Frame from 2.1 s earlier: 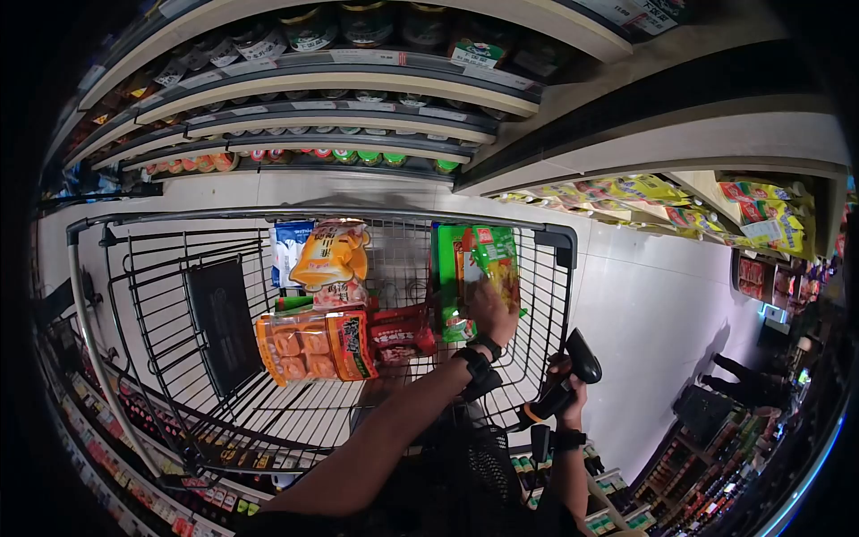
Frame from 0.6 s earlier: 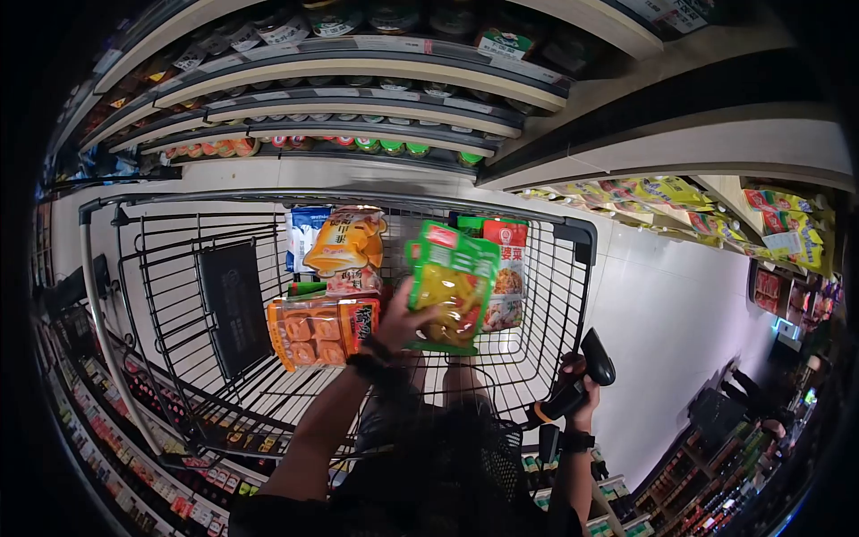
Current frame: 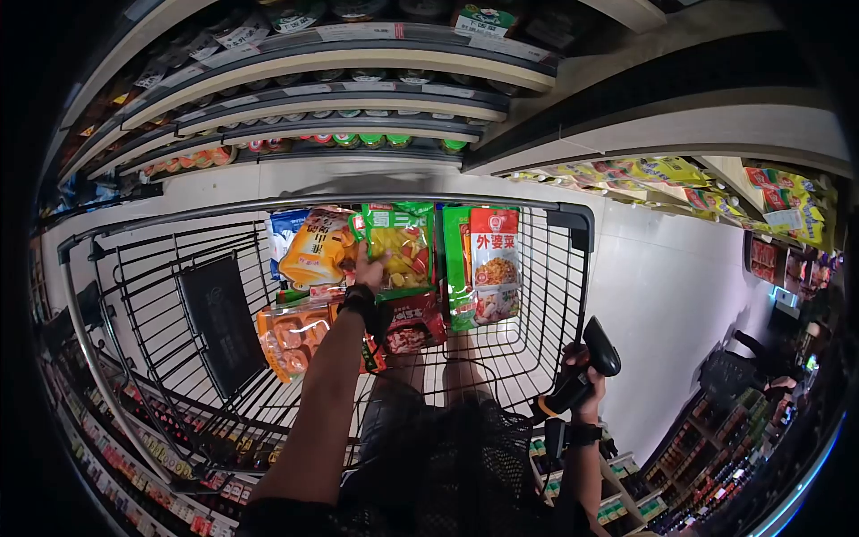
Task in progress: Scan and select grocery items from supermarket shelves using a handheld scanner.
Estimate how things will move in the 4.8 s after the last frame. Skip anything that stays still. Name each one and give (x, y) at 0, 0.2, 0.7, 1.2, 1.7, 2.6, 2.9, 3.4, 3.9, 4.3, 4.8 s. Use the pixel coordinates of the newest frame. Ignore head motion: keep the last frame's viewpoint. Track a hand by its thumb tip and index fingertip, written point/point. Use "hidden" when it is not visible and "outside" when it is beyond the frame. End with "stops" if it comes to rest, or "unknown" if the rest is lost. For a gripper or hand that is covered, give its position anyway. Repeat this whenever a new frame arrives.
black and orange barcode scanner: (589, 362) (589, 364) (590, 365) (591, 366) (589, 366) (589, 367) (589, 359) (587, 362) (587, 361) (588, 358) (577, 349)
wire shopping cart: (362, 322) (362, 322) (362, 322) (362, 322) (362, 322) (362, 322) (362, 322) (362, 322) (362, 322) (328, 327) (306, 325)
left hand: (394, 246)/(376, 233) (398, 245)/(387, 231) (446, 270)/(425, 244) (449, 286)/(434, 262) (331, 336)/(308, 295) (338, 335)/(306, 296) (378, 374)/(371, 347) (361, 451)/(352, 443) (356, 450)/(345, 441) (349, 458)/(346, 456) (339, 452)/(334, 452)
right hand: (593, 364)/(581, 359) (595, 366)/(580, 360) (593, 366)/(580, 359) (594, 366)/(581, 359) (593, 362)/(579, 355) (594, 359)/(580, 355) (593, 353)/(580, 348) (592, 357)/(580, 353) (591, 356)/(575, 354) (589, 359)/(576, 354) (577, 345)/(563, 346)

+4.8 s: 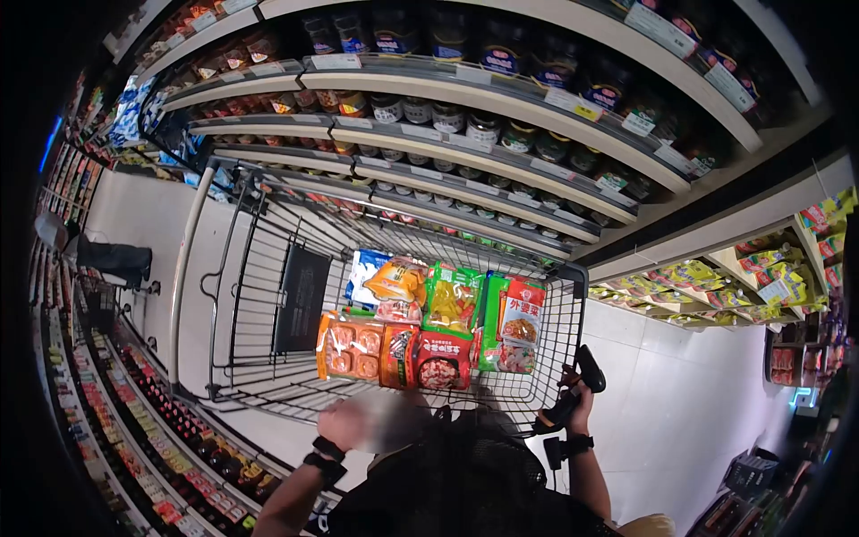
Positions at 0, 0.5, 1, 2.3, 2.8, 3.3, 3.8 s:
black and orange barcode scanner: (581, 383) (561, 369) (509, 353) (467, 356) (457, 346) (431, 330) (425, 326)
wire shopping cart: (387, 306) (339, 298) (312, 282) (277, 268) (273, 266) (270, 241) (248, 234)
left hand: (364, 411)/(359, 410) (336, 398)/(333, 396) (293, 374)/(290, 374) (259, 349)/(261, 348) (272, 370)/(279, 359) (270, 343)/(275, 327) (234, 331)/(233, 317)
right hand: (581, 378)/(570, 379) (560, 362)/(551, 363) (506, 349)/(500, 350) (467, 341)/(461, 339) (460, 342)/(447, 344) (431, 333)/(419, 337) (424, 320)/(420, 318)

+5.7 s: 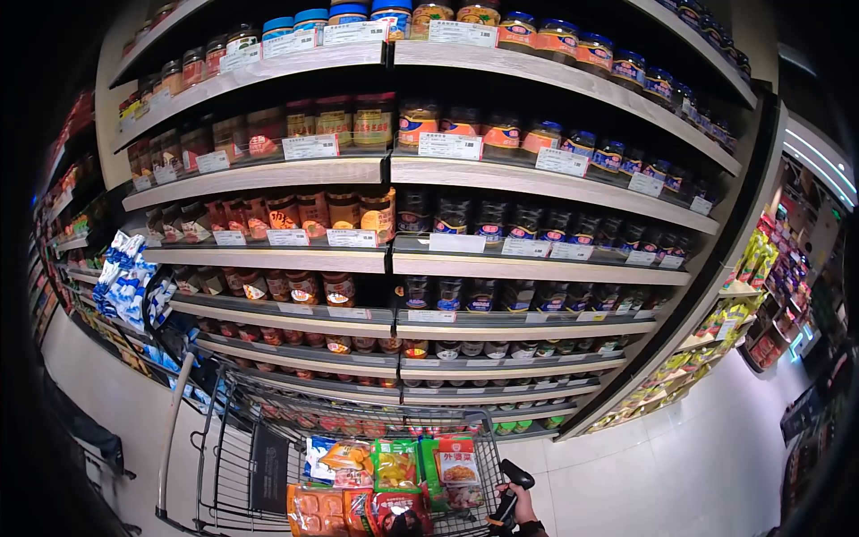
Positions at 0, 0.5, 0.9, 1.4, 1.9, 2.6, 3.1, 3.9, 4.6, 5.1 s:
black and orange barcode scanner: (513, 485) (528, 475) (540, 467) (554, 456) (553, 456) (554, 456) (582, 466) (610, 467) (594, 493) (615, 527)
blue-lidded sauce jar with orange label: (460, 126) (460, 126) (460, 126) (460, 126) (466, 125) (470, 108) (499, 123) (425, 378) (449, 495) (474, 502)

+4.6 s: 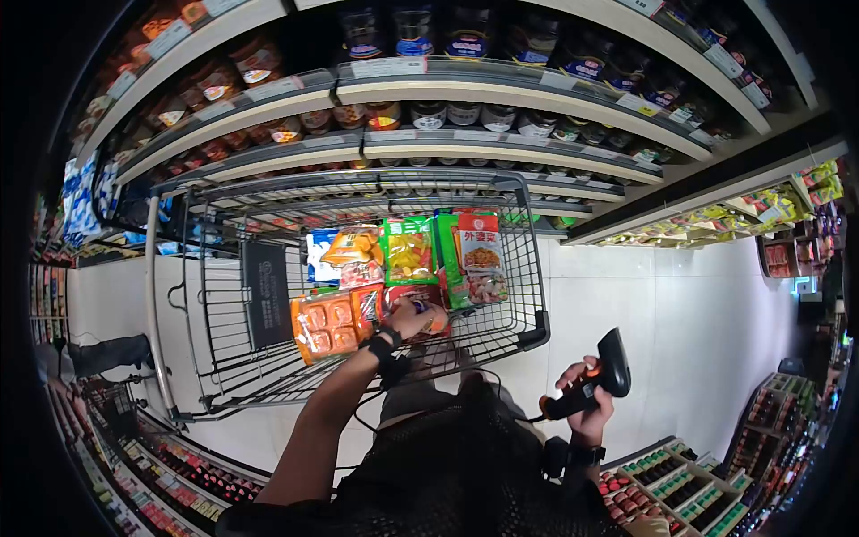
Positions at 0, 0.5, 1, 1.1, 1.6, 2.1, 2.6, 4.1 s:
black and orange barcode scanner: (600, 377) (611, 415) (674, 432) (664, 470) (595, 506) outside (582, 511) hidden
blue-lidded sauce jar with orange label: (427, 317) (460, 321) (458, 325) (458, 325) (458, 325) (458, 325) (458, 325) hidden
left hand: (436, 306)/(406, 302) (456, 335)/(471, 311) (461, 315)/(467, 304) (471, 312)/(471, 302) outside outside/(506, 527) (506, 488)/(544, 461) (349, 325)/(349, 323)
right hand: (601, 385)/(589, 354) (605, 421)/(604, 398) (666, 436)/(650, 440) (640, 485)/(632, 460) (636, 504)/(613, 479) (638, 524)/(603, 498) (636, 494)/(608, 458) (758, 225)/(722, 61)

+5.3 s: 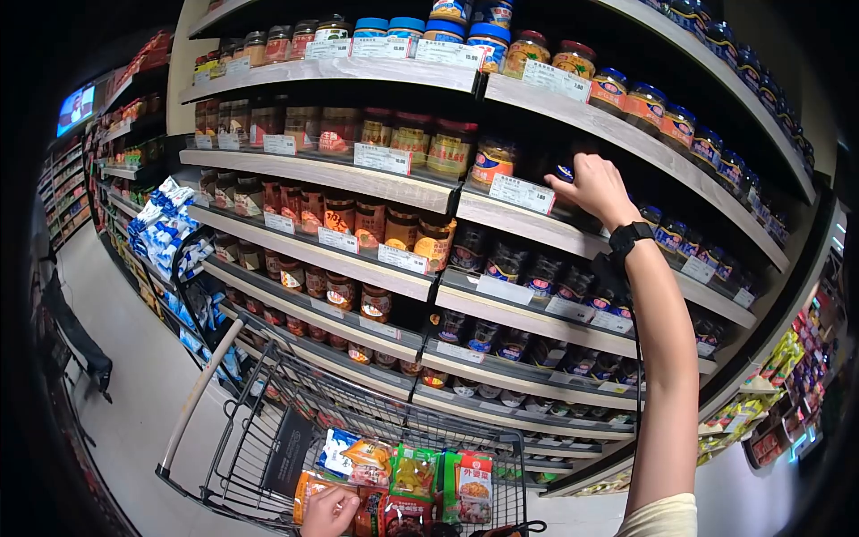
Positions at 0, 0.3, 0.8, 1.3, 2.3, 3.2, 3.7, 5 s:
blue-lidded sauce jar with orange and yellow label: (566, 173) (580, 177) (538, 457) (489, 474) (369, 510) (458, 498) (434, 493) (420, 506)
blue-lidded sauce jar with orange label: (613, 207) (613, 207) (613, 207) (613, 207) (618, 187) (534, 468) (476, 448) (449, 450)
left hand: (355, 501)/(353, 503) (364, 501)/(360, 503) (490, 498)/(484, 427) (497, 504)/(489, 456) (385, 531)/(359, 493) (426, 507)/(488, 471) (420, 510)/(445, 467) (424, 529)/(418, 472)
right hand: (554, 180)/(582, 175) (569, 191)/(580, 145) (526, 464)/(535, 415) (634, 285)/(652, 250) (598, 187)/(617, 161) (565, 453)/(526, 435) (494, 436)/(481, 416) (477, 441)/(448, 429)

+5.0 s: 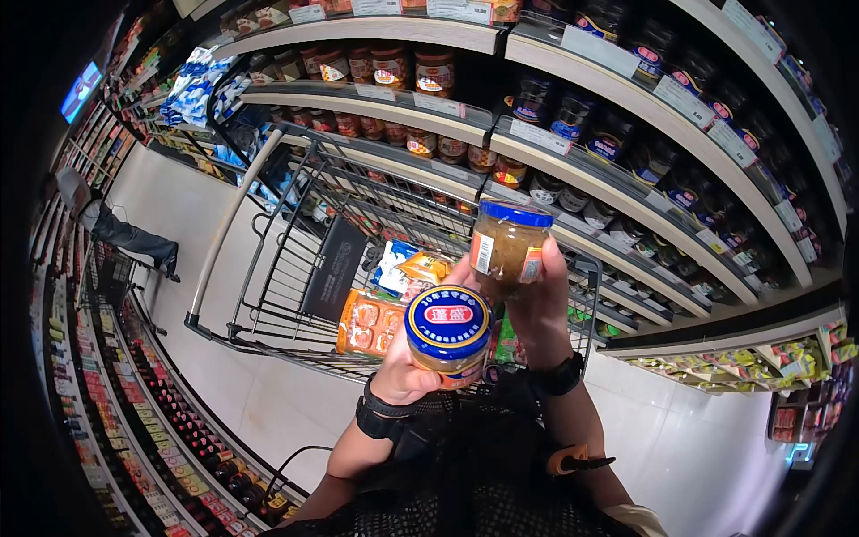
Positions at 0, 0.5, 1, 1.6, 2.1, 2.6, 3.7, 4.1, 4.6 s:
blue-lidded sauce jar with orange and yellow label: (448, 336) (469, 333) (463, 331) (470, 342) (415, 296) (413, 285) (407, 301) (445, 325) (446, 342)
blue-lidded sauce jar with orange label: (509, 248) (527, 256) (519, 255) (523, 257) (546, 256) (535, 269) (546, 281) (562, 360) (519, 371)
left hand: (438, 378)/(459, 280) (462, 374)/(475, 266) (443, 361)/(476, 288) (459, 378)/(478, 281) (370, 296)/(430, 258) (354, 278)/(437, 260) (363, 291)/(433, 268) (445, 343)/(445, 302) (453, 361)/(447, 323)
right hand: (553, 237)/(512, 216) (567, 250)/(499, 226) (577, 240)/(501, 217) (575, 247)/(502, 230) (588, 243)/(518, 224) (578, 261)/(513, 241) (587, 264)/(523, 248) (566, 365)/(588, 335) (516, 382)/(518, 351)

